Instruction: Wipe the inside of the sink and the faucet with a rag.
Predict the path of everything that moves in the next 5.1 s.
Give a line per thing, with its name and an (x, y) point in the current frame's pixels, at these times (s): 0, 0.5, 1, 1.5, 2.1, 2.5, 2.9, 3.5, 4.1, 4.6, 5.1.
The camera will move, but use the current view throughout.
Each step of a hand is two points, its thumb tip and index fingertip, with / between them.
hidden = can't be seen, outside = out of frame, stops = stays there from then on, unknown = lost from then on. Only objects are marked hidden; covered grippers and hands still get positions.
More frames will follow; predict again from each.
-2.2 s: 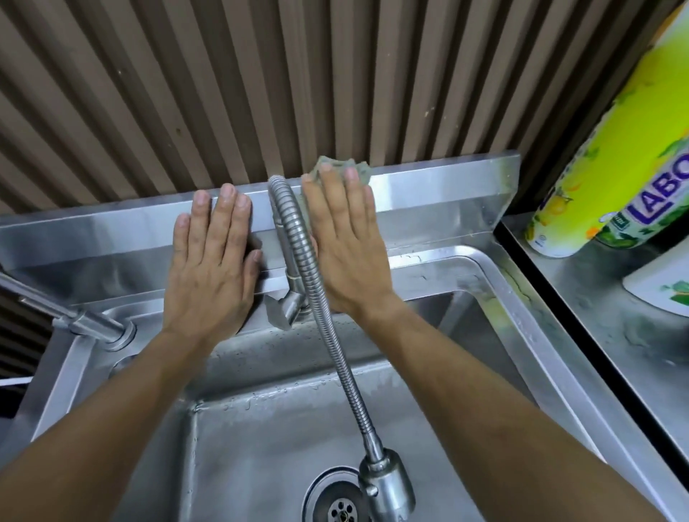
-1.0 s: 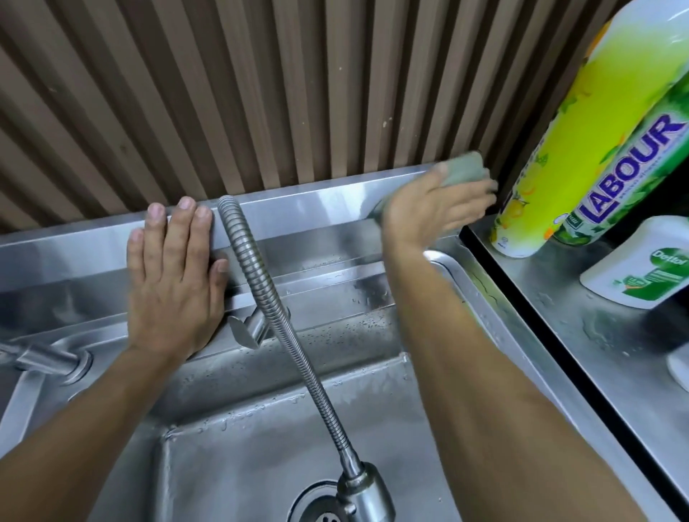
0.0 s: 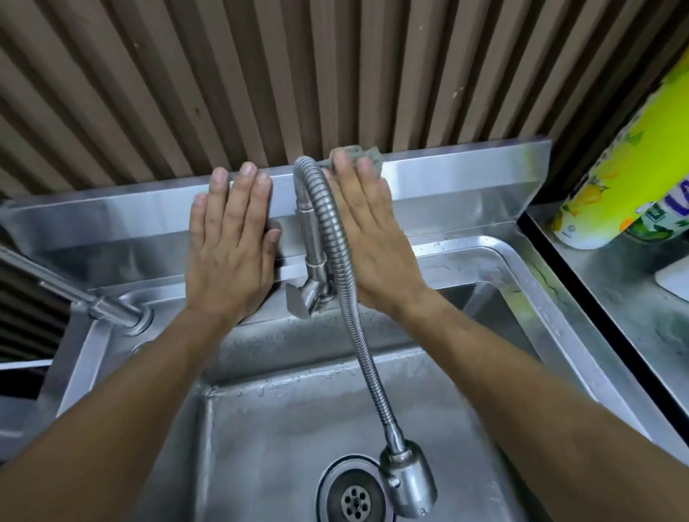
gray-green rag: (357, 167) (343, 244) (336, 261) (334, 241) (391, 242) (364, 251) (403, 241) (494, 225) (466, 198) (507, 213) (509, 233)
left hand: (270, 227)/(253, 173) (252, 236)/(238, 182) (256, 239)/(241, 184) (258, 242)/(243, 184) (259, 244)/(240, 188) (287, 237)/(297, 182) (369, 200)/(407, 161) (376, 205)/(419, 163) (375, 205)/(418, 161) (380, 206)/(422, 160) (468, 211)/(526, 179)
right hand: (331, 227)/(338, 169) (359, 268)/(356, 222) (348, 306)/(326, 250) (349, 285)/(325, 242) (390, 282)/(391, 232) (371, 284)/(363, 240) (382, 269)/(410, 230) (442, 228)/(498, 221) (422, 203)/(486, 191) (472, 196)/(526, 214) (485, 263)/(535, 241)

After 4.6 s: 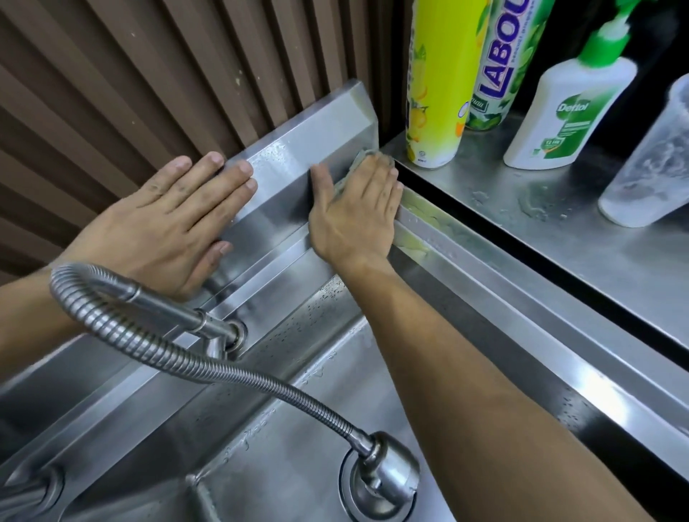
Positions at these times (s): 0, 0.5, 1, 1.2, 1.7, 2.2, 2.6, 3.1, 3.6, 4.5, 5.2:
gray-green rag: (361, 169) (373, 185) (366, 172) (318, 208) (378, 178) (345, 203) (394, 175) (423, 206) (466, 236) (513, 284) (520, 283)
left hand: (230, 232)/(243, 166) (322, 188)/(356, 132) (323, 182)/(357, 129) (324, 181)/(357, 128) (323, 180)/(358, 129) (323, 178)/(358, 128) (322, 178)/(356, 130) (383, 207)/(396, 162) (398, 221)/(400, 179) (422, 245)/(432, 203) (459, 273)/(466, 226)
right hand: (319, 170)/(379, 159) (366, 224)/(399, 180) (344, 206)/(382, 164) (284, 243)/(330, 199) (359, 196)/(415, 156) (329, 240)/(332, 208) (365, 196)/(395, 163) (395, 224)/(419, 189) (432, 261)/(453, 217) (477, 316)/(499, 264) (492, 312)/(521, 265)

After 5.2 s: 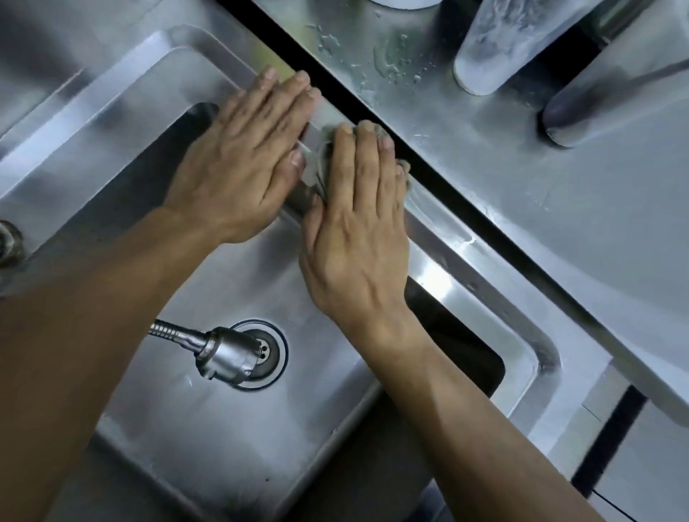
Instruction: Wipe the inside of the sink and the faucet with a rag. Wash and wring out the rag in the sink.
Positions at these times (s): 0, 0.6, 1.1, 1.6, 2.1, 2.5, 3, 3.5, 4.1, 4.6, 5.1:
gray-green rag: (357, 159) (430, 216) (372, 168) (340, 143) (422, 208) (467, 250) (538, 337) (521, 406) (539, 343) (331, 399) (223, 463)
left hand: (297, 147)/(307, 84) (327, 177)/(340, 112) (300, 150)/(309, 85) (290, 146)/(305, 86) (378, 197)/(396, 143) (428, 247)/(445, 191) (475, 299)/(496, 240) (475, 298)/(496, 239) (467, 294)/(487, 237) (264, 445)/(276, 412) outside
right hand: (328, 193)/(361, 137) (401, 242)/(439, 190) (334, 200)/(355, 146) (308, 175)/(329, 121) (399, 230)/(420, 184) (441, 273)/(460, 224) (520, 375)/(531, 318) (526, 445)/(513, 385) (548, 370)/(524, 330) (323, 414)/(305, 398) (214, 474)/(204, 449)

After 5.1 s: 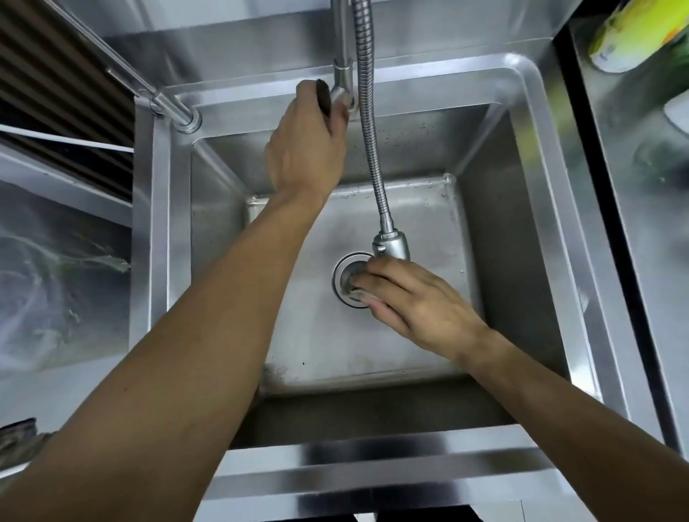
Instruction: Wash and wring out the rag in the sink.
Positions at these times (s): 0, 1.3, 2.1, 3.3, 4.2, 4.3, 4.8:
gray-green rag: (368, 293) (379, 316) (383, 307) (392, 302) (359, 322) (361, 313) (356, 297)
steel faucet lever handle: (323, 97) (311, 107) stops
left hand: (341, 93)/(322, 107) (364, 312)/(374, 308) (383, 271)/(391, 278) (385, 280)/(392, 282) (357, 288)/(349, 292) (355, 297)/(342, 285) (349, 241)/(352, 258)
right hand: (367, 291)/(359, 279) (378, 353)/(389, 303) (391, 272)/(386, 287) (412, 261)/(401, 267) (375, 312)/(370, 310) (376, 321)/(369, 299) (382, 312)/(371, 300)

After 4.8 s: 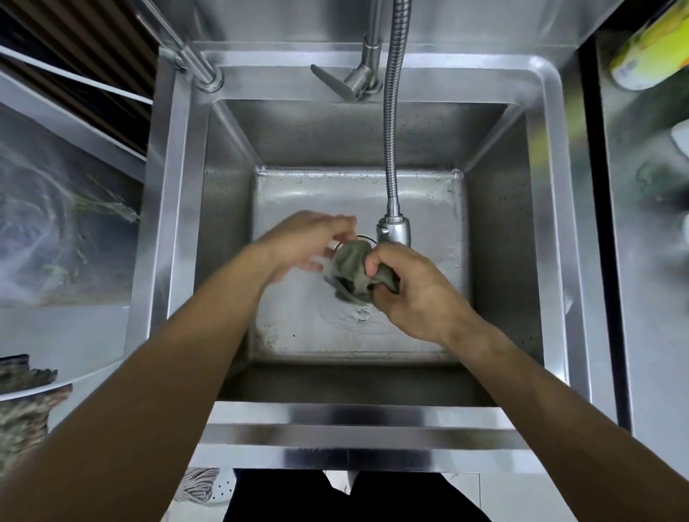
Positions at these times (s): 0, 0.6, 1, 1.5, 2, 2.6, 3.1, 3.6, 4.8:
gray-green rag: (356, 273) (343, 209) (362, 209) (372, 245) (349, 282) (379, 271) (350, 274) (387, 274) (387, 291)
steel faucet lever handle: (335, 83) (331, 79) (348, 74) (349, 88) stops
left hand: (356, 220)/(357, 237) (355, 77)/(345, 93) (355, 94)/(342, 75) (370, 206)/(367, 230) (353, 286)/(369, 292) (366, 263)/(380, 249) (364, 295)/(340, 292) (350, 248)/(374, 246) (349, 271)/(365, 263)
right hand: (379, 291)/(371, 277) (376, 215)/(355, 209) (386, 202)/(367, 194) (385, 238)/(375, 210) (391, 264)/(378, 265) (368, 309)/(367, 290) (385, 276)/(385, 259) (380, 307)/(363, 294) (375, 279)/(365, 282)

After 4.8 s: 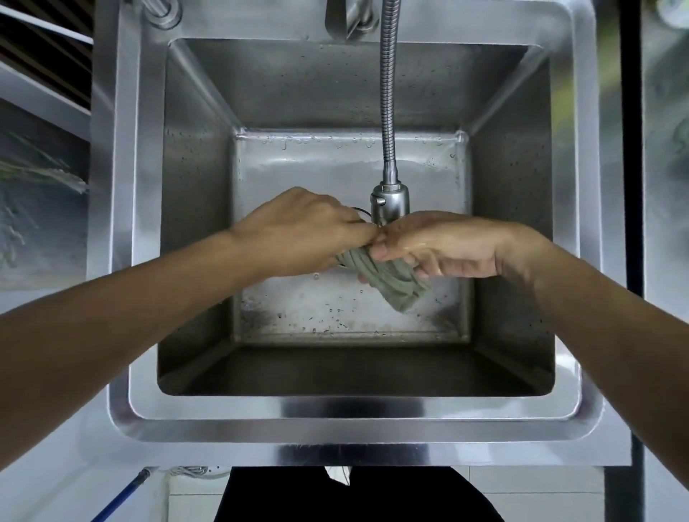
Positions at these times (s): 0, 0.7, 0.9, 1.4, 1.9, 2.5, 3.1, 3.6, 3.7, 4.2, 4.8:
gray-green rag: (383, 272) (361, 265) (361, 269) (381, 284) (354, 268) (357, 270) (358, 274) (356, 286) (358, 278) (355, 255) (358, 267)
left hand: (339, 249)/(358, 239) (361, 287)/(342, 285) (372, 308)/(343, 292) (342, 259)/(358, 249) (346, 270)/(337, 270) (371, 299)/(343, 292) (376, 304)/(346, 297) (368, 296)/(345, 308) (357, 284)/(348, 301) (368, 274)/(359, 241) (368, 259)/(351, 248)
right hand: (369, 259)/(357, 261) (379, 246)/(368, 237) (387, 268)/(381, 252) (366, 283)/(349, 296) (368, 266)/(364, 262) (364, 253)/(366, 253) (361, 260)/(366, 263) (362, 291)/(362, 272) (375, 295)/(372, 267) (368, 252)/(380, 246) (379, 233)/(383, 217)

